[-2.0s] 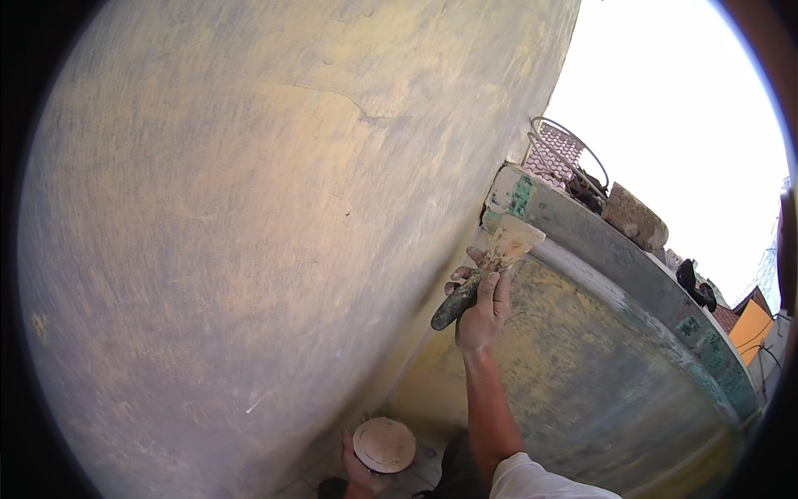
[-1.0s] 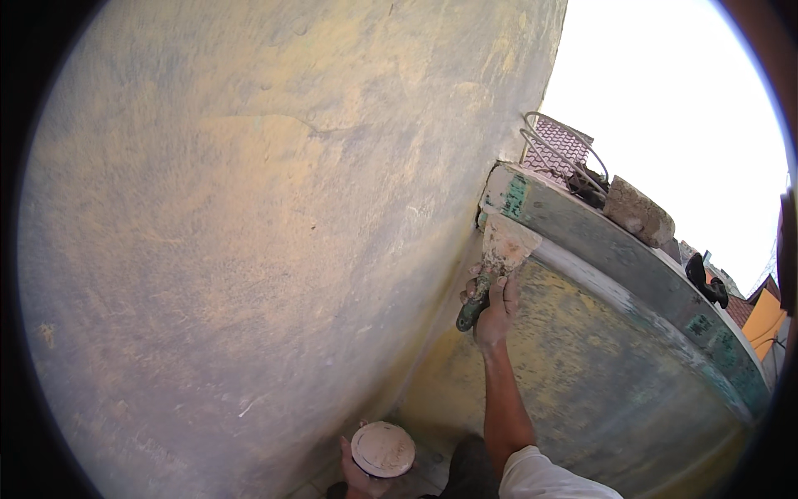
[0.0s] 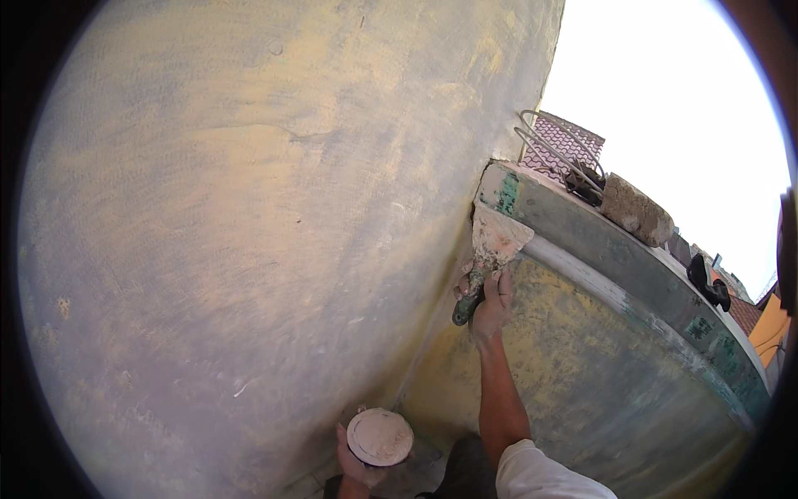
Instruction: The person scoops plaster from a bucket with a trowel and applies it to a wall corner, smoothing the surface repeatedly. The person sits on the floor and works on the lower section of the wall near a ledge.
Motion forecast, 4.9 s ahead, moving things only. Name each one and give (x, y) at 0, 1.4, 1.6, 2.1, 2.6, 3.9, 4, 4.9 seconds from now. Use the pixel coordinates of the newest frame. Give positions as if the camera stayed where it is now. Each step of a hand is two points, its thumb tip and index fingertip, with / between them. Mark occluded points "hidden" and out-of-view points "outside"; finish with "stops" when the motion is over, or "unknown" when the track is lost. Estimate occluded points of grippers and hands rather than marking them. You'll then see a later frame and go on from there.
putty knife with green handle: (489, 258) (470, 377) (462, 376) (455, 371) (470, 370) (474, 386) (476, 384) (489, 389)
small round plaster tub: (380, 438) (407, 417) (407, 417) (400, 419) (397, 417) (415, 422) stops
left hand: (333, 426)/(367, 408) (341, 401)/(385, 369) (345, 403)/(386, 372) (346, 409)/(379, 377) (342, 407)/(373, 377) (363, 405)/(406, 378) stops
right hand: (491, 270)/(487, 253) (497, 396)/(475, 377) (491, 396)/(466, 379) (481, 391)/(456, 373) (485, 378)/(463, 372) (483, 398)/(471, 389) (485, 394)/(471, 380) (506, 397)/(483, 390)

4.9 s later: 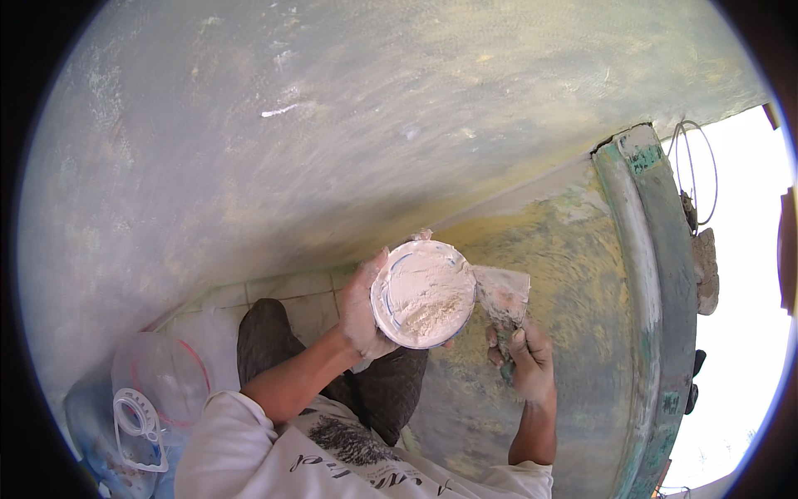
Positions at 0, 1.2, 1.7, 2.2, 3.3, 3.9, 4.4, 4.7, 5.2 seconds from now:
putty knife with green handle: (505, 309) (513, 312) (488, 313) (524, 303) (474, 272) (498, 274) (582, 250) (598, 247) (672, 185)
small round plaster tub: (423, 294) (425, 301) (429, 311) (424, 295) (434, 285) (444, 271) (502, 236) (536, 224) (534, 221)
left hand: (378, 245)/(439, 247) (381, 250)/(439, 250) (390, 256)/(446, 260) (385, 259)/(427, 247) (398, 253)/(430, 237) (407, 233)/(447, 226) (468, 184)/(506, 191) (504, 169)/(545, 184) (508, 161)/(544, 183)
right hand: (516, 327)/(498, 306) (523, 332)/(507, 310) (490, 334)/(484, 311) (553, 324)/(544, 308) (504, 295)/(501, 279) (529, 304)/(517, 274) (592, 283)/(596, 256) (587, 274)/(597, 245) (670, 234)/(673, 188)

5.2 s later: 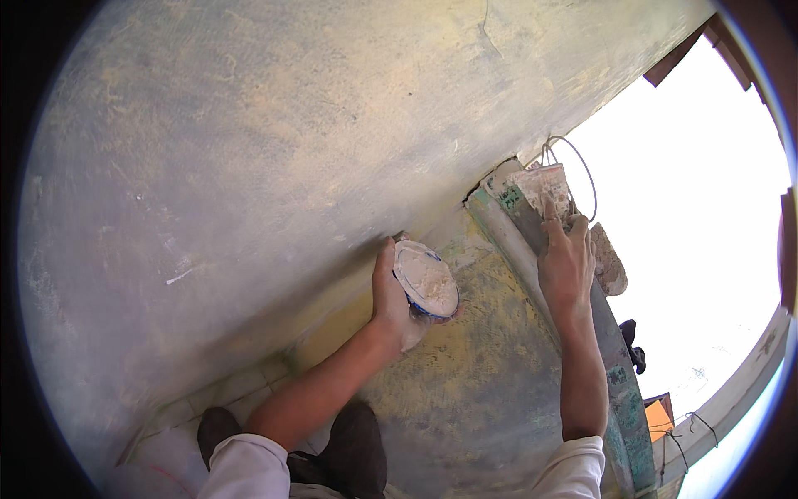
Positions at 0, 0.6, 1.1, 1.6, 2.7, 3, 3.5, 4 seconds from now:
putty knife with green handle: (549, 201) (540, 181) (533, 190) (526, 185) (523, 181) (544, 191) (514, 198) (501, 227)
small round plaster tub: (425, 281) (412, 294) (405, 306) (407, 311) (402, 313) (387, 313) (347, 344) (336, 347)
left hand: (388, 237)/(427, 243) (376, 257)/(420, 267) (369, 267)/(409, 272) (373, 274)/(412, 280) (368, 282)/(409, 286) (351, 280)/(391, 281) (310, 312)/(350, 312) (303, 315)/(338, 314)
right hand: (558, 243)/(550, 203) (550, 219)/(542, 180) (546, 238)/(533, 193) (540, 221)/(531, 186) (537, 221)/(525, 183) (545, 220)/(546, 186) (492, 220)/(524, 190) (472, 243)/(495, 227)

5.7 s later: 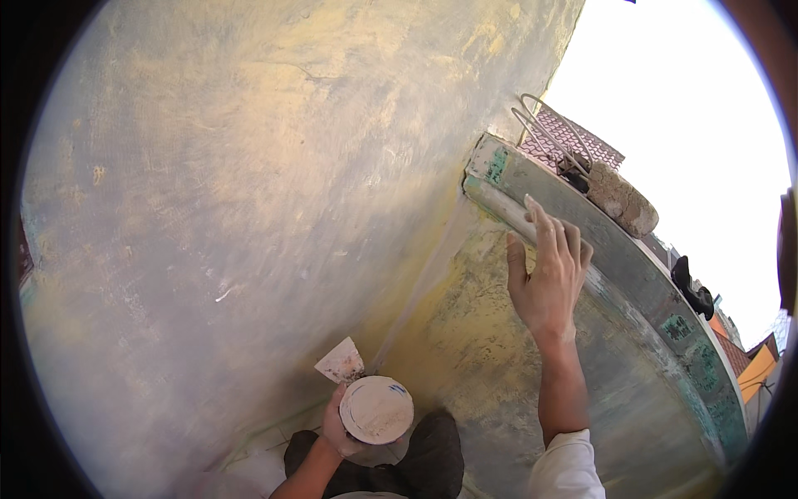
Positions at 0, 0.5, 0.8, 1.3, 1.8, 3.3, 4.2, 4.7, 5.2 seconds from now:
right hand: (504, 247)/(524, 213) (495, 174)/(515, 150) (489, 200)/(483, 189) (492, 184)/(489, 178) (497, 177)/(495, 156) (499, 181)/(499, 146) (475, 209)/(488, 169) (503, 194)/(509, 159) (490, 175)/(515, 134)

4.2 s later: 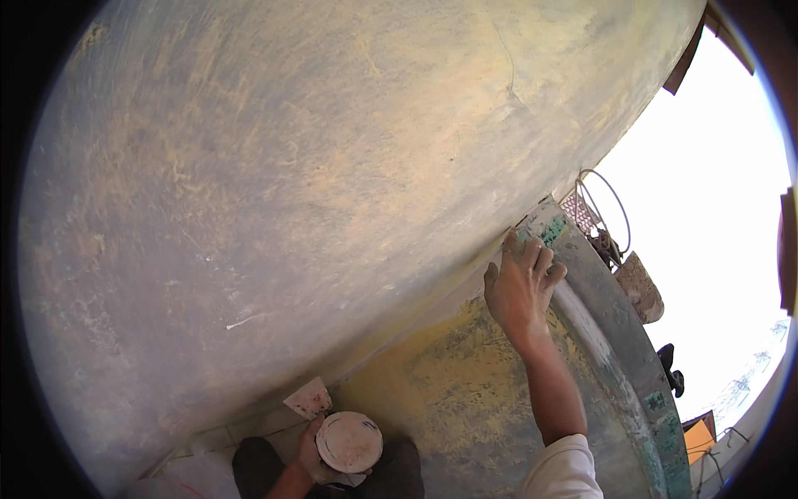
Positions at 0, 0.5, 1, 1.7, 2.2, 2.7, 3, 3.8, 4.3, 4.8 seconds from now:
putty knife with green handle: (314, 404) (314, 407) (308, 407) (300, 408) (311, 411) (335, 424) (334, 422) (381, 424) (369, 423) (363, 397)
small round plaster tub: (349, 443) (349, 444) (345, 444) (338, 444) (357, 449) (378, 462) (373, 465) (278, 443) (281, 450) (281, 450)
right hand: (501, 264)/(525, 229) (530, 257)/(546, 224) (528, 236)/(561, 203) (510, 236)/(538, 203) (397, 471)/(389, 431) (386, 423)/(381, 390) (352, 415)/(341, 387) (398, 422)/(400, 393) (387, 418)/(393, 390) (370, 411)/(367, 394)

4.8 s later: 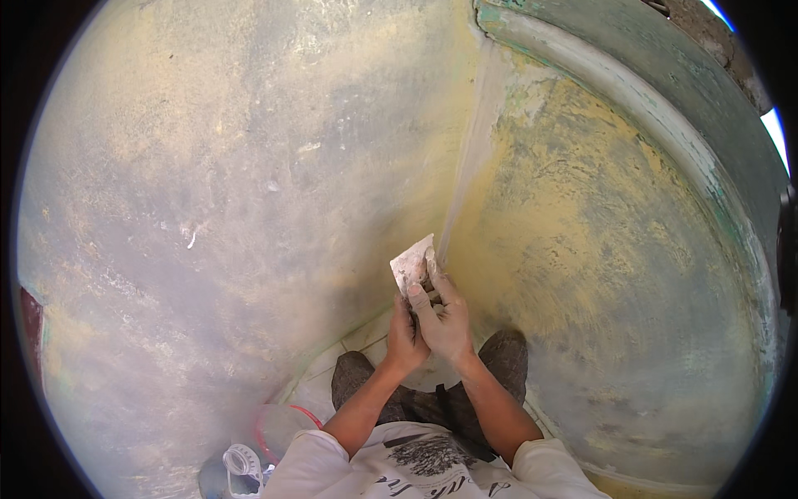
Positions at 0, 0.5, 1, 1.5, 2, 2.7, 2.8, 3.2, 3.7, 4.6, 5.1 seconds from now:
putty knife with green handle: (415, 272) (401, 281) (397, 278) (402, 291) (406, 289) (412, 285) (413, 284) (411, 283) (415, 286) (419, 281) (422, 284)
left hand: (431, 310)/(416, 281) (422, 324)/(414, 300) (407, 304)/(401, 289) (411, 311)/(400, 291) (413, 313)/(401, 287) (418, 314)/(406, 289) (418, 313)/(406, 289) (417, 312)/(406, 289) (418, 316)/(407, 290) (418, 319)/(409, 287) (421, 323)/(413, 292)
right hand: (413, 286)/(420, 267) (400, 305)/(397, 279) (489, 135)/(517, 79) (489, 19)/outside (492, 33)/outside (502, 10)/outside (507, 1)/outside outside (515, 21)/outside (503, 15)/outside (505, 21)/outside

